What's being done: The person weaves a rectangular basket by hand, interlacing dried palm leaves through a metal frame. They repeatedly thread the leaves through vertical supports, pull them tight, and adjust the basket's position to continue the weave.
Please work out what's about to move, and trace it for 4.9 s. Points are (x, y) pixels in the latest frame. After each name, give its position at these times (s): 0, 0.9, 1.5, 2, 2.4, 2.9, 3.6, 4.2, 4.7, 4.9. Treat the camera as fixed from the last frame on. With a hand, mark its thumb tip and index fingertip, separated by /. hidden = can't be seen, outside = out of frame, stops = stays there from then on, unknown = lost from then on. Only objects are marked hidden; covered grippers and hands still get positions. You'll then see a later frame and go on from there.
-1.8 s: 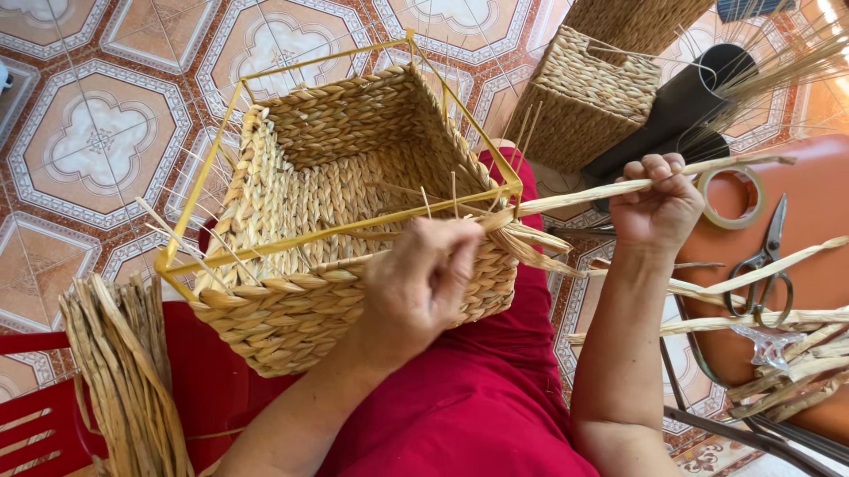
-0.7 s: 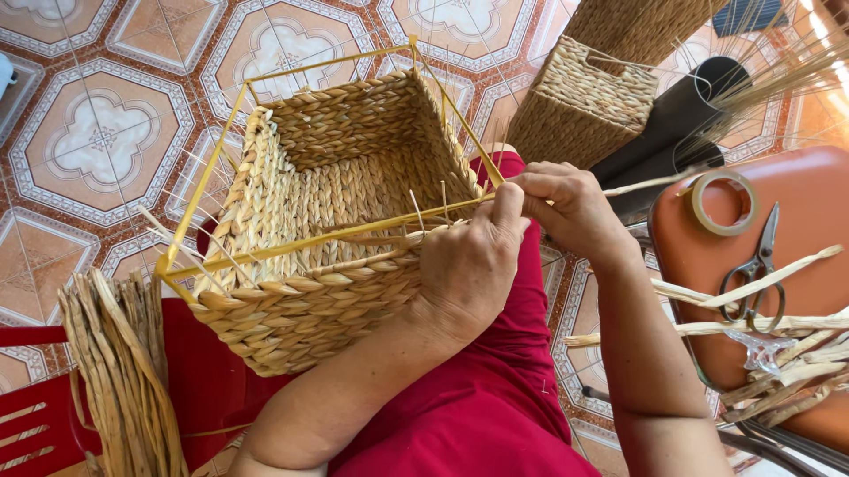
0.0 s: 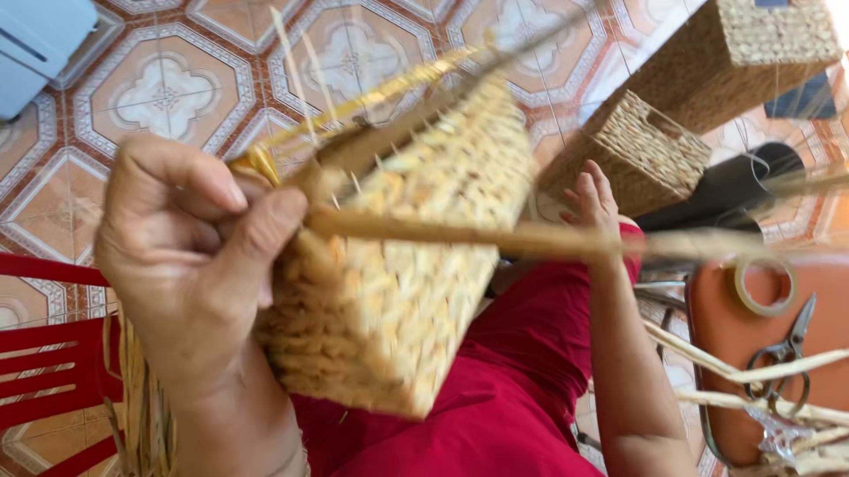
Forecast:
woven basket with yellow metal frame: (391, 238) (447, 132) (415, 113) (423, 130) (412, 124) (401, 125) (422, 140) (425, 139) (429, 145) (416, 140)
tan dried leaf strand: (531, 240) (377, 233) (351, 234) (353, 252) (349, 250) (332, 258) (356, 265) (365, 248) (382, 231) (398, 208)
tan dried leaf strand: (464, 86) (394, 198) (369, 199) (398, 130) (335, 132) (297, 168) (327, 195) (303, 143) (316, 162) (438, 252)
left hand: (277, 189)/(238, 198) (271, 127)/(264, 107) (251, 130)/(242, 108) (275, 129)/(265, 134) (272, 126)/(282, 110) (256, 126)/(270, 134) (276, 131)/(282, 136) (272, 120)/(282, 117) (281, 128)/(286, 122) (271, 134)/(281, 129)
right hand: (581, 168)/(578, 155) (606, 175)/(620, 159) (301, 121)/(280, 93) (280, 153)/(256, 129) (358, 152)/(355, 117) (340, 163)/(332, 156) (304, 117)/(311, 118) (323, 155)/(317, 128) (306, 217)/(295, 197) (317, 193)/(308, 177)

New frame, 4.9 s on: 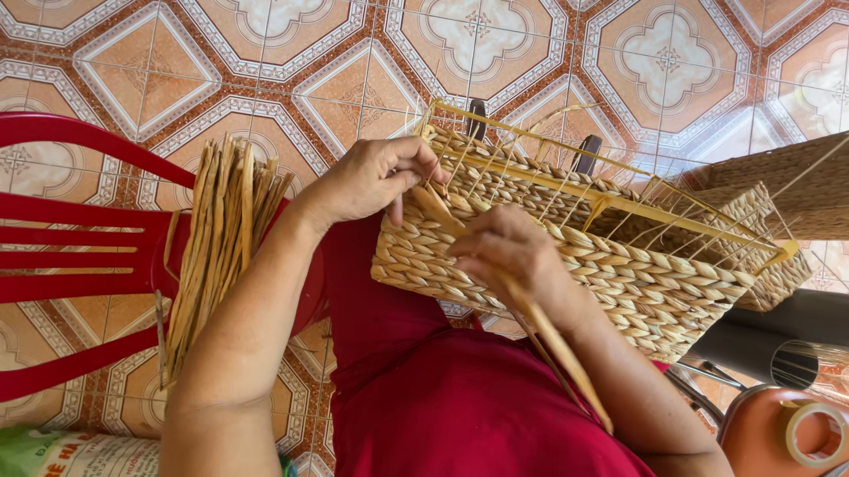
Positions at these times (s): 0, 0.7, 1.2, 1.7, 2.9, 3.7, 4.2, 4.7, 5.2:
tan dried leaf strand: (531, 311) (539, 293) (500, 216) (549, 241) (504, 288) (504, 267) (521, 206) (584, 125) (536, 229)
tan dried leaf strand: (550, 364) (480, 273) (476, 293) (450, 251) (566, 175) (540, 227) (695, 302) (633, 295) (541, 251)
left hand: (429, 178)/(438, 175) (440, 168)/(434, 167) (456, 190)/(459, 190) (457, 184)/(456, 171) (459, 182)/(456, 187) (462, 178)/(461, 172) (497, 201)/(488, 200) (481, 189)/(476, 189) (501, 198)/(507, 197)
right hand: (460, 264)/(458, 248) (468, 182)/(461, 180) (512, 228)/(526, 212) (454, 268)/(466, 255) (482, 208)/(482, 203) (533, 243)/(548, 234) (541, 223)/(541, 211) (500, 209)/(501, 199) (561, 240)/(575, 237)

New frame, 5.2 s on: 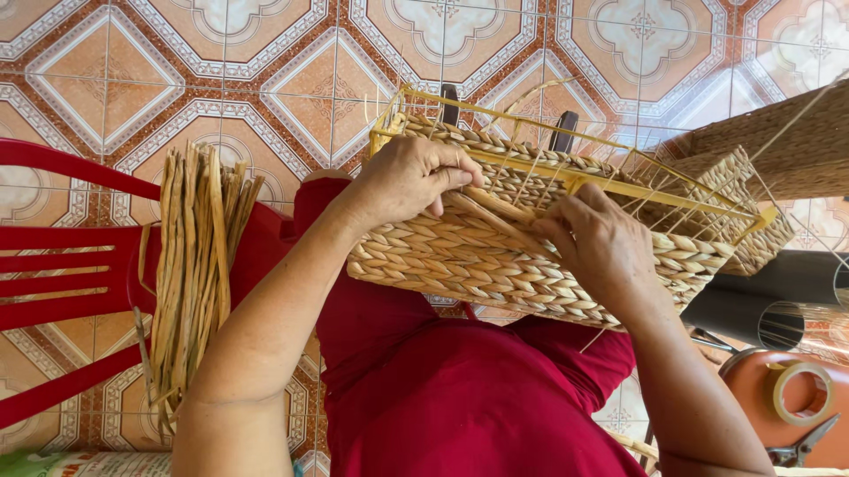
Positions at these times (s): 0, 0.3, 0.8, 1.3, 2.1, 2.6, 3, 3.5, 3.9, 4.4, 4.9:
tan dried leaf strand: (511, 212) (516, 205) (499, 212) (513, 224) (551, 258) (534, 250) (568, 213) (554, 217) (553, 223) (577, 254) (569, 275)
tan dried leaf strand: (517, 235) (503, 225) (615, 118) (528, 199) (580, 243) (616, 252) (673, 300) (553, 250) (559, 256) (670, 230) (590, 229)
left hand: (471, 182)/(478, 180) (446, 158)/(453, 154) (484, 188)/(474, 186) (488, 190)/(488, 189) (497, 189)/(500, 193) (495, 208)/(503, 185) (504, 198)/(503, 195) (514, 194)/(515, 197) (508, 181)/(510, 179) (540, 207)/(537, 199) (542, 200)/(540, 197)
right hand: (537, 221)/(552, 216) (531, 245)/(544, 227) (519, 218)/(514, 197) (523, 214)/(539, 194) (599, 261)/(597, 246) (566, 287)/(549, 272) (544, 206)/(535, 186) (568, 233)/(584, 211) (586, 246)/(587, 226) (588, 225)/(577, 198) (584, 232)/(601, 209)

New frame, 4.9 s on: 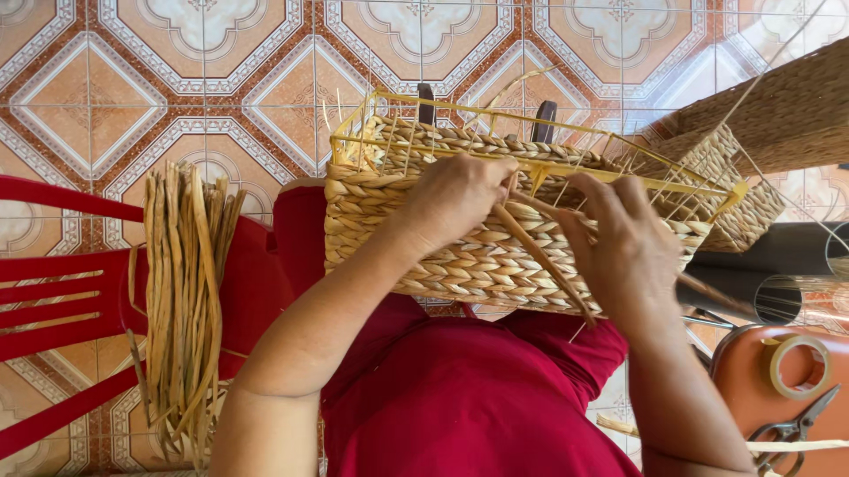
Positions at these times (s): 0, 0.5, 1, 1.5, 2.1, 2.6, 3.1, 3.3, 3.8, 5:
woven basket with yellow metal frame: (519, 212) (518, 210) (523, 212) (510, 210) (527, 201) (527, 201) (532, 201) (527, 201) (527, 197) (523, 203)
tan dried leaf strand: (544, 262) (547, 261) (545, 242) (545, 242) (545, 242) (559, 247) (558, 247) (552, 260) (527, 227) (656, 232)
tan dried leaf strand: (557, 215) (554, 214) (582, 205) (560, 200) (605, 212) (630, 213) (702, 221) (687, 221) (651, 209) hidden
long pale dried leaf strand: hidden hidden (195, 226) (176, 225) (547, 301) (640, 287) (741, 271) (722, 264) (697, 259) (702, 295)
left hand: (511, 189)/(509, 186) (504, 191)/(502, 165) (181, 235)/(178, 229) (184, 230)/(167, 235) (484, 308)/(488, 289) (513, 194)/(510, 178) (503, 204)/(502, 196) (499, 213)/(499, 204) (513, 173)/(502, 156) (526, 180)/(530, 171)
right hand: (552, 218)/(567, 193) (588, 223)/(601, 216) (639, 224)/(639, 219) (604, 222)/(603, 216) (682, 311)/(650, 283) (763, 380)/(758, 352) (537, 196)/(542, 187) (513, 200)/(522, 182) (536, 253)/(553, 241) (568, 167)/(594, 157)

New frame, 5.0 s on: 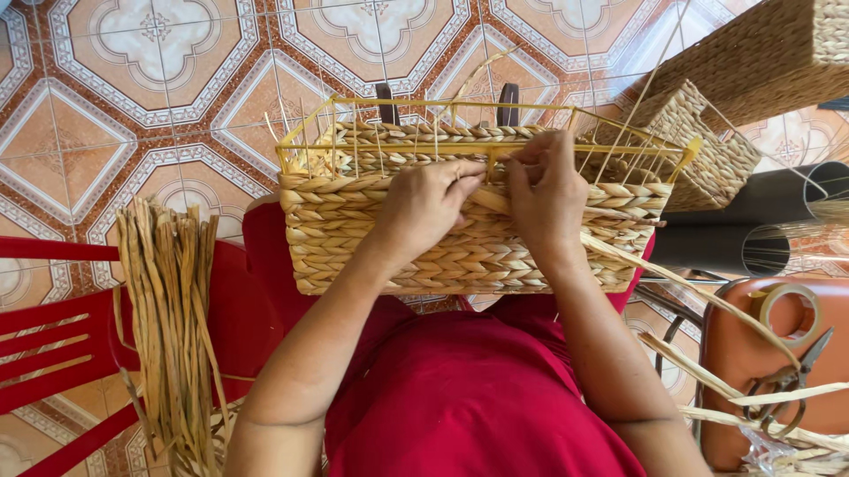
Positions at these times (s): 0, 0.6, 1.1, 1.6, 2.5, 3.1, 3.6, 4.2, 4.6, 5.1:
tan dried leaf strand: (604, 212) (546, 192) (547, 204) hidden hidden (534, 230) (542, 220) hidden hidden hidden
tan dried leaf strand: hidden hidden hidden hidden hidden (555, 276) (566, 277) (583, 204) (573, 195) (565, 187)
long pale dried leaf strand: (650, 268) (586, 257) (668, 295) (692, 284) (677, 121) (584, 212) (685, 241) (694, 267) (589, 280) (590, 280)
left hand: (475, 179)/(479, 170) (453, 202)/(481, 169) (467, 203)/(507, 177) (501, 211)/(508, 194) (498, 184)/(491, 175) (510, 182)/(519, 177) (512, 165)/(515, 161) (520, 181)/(519, 172) (526, 178)/(530, 181) (519, 180)/(518, 166)
right hand: (515, 161)/(536, 149) (578, 200)/(578, 200) (555, 237)/(561, 213) (526, 161)/(523, 148) (529, 185)/(525, 165) (562, 209)/(580, 179) (554, 260)/(565, 211) (541, 187)/(550, 167) (555, 207)/(573, 184) (574, 202)/(588, 195)

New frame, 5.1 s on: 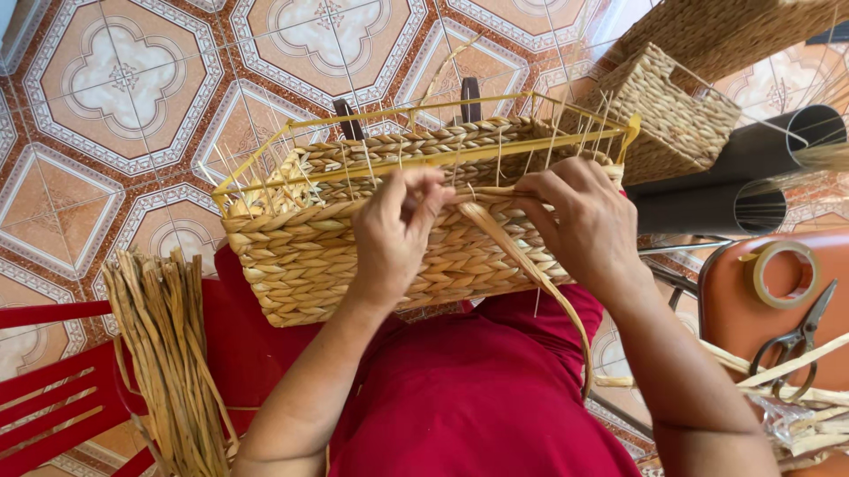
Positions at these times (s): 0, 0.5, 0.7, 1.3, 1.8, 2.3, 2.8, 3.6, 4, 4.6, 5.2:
woven basket with yellow metal frame: (424, 212) (425, 214) (425, 211) (428, 213) (432, 213) (425, 214) (433, 209) (435, 205) (434, 207) (443, 197) (495, 182)
tan dried leaf strand: (501, 192) (508, 198) (511, 200) (537, 249) (544, 255) (539, 241) (519, 195) hidden hidden hidden hidden
long pale dried leaf strand: (544, 281) (692, 231) (632, 64) (654, 161) (546, 216) (554, 191) (613, 182) (545, 144) (565, 212) (602, 198) (663, 191)
left hand: (459, 189)/(455, 176) (497, 197)/(498, 191) (498, 175)/(489, 179) (505, 176)/(508, 180) (513, 192)/(524, 184) (498, 178)/(509, 165) (511, 171)/(504, 154) (519, 165)/(516, 164) (537, 174)/(540, 164) (533, 175)/(536, 129) (166, 308)/(159, 311)
right hand: (520, 202)/(533, 193) (542, 215)/(546, 206) (531, 199)/(527, 186) (550, 196)/(561, 165) (565, 244)/(591, 239) (598, 191)/(612, 182) (534, 208)/(540, 198) (534, 178)/(539, 172) (576, 177)/(588, 162) (641, 195)/(639, 192) (702, 208)/(704, 193)

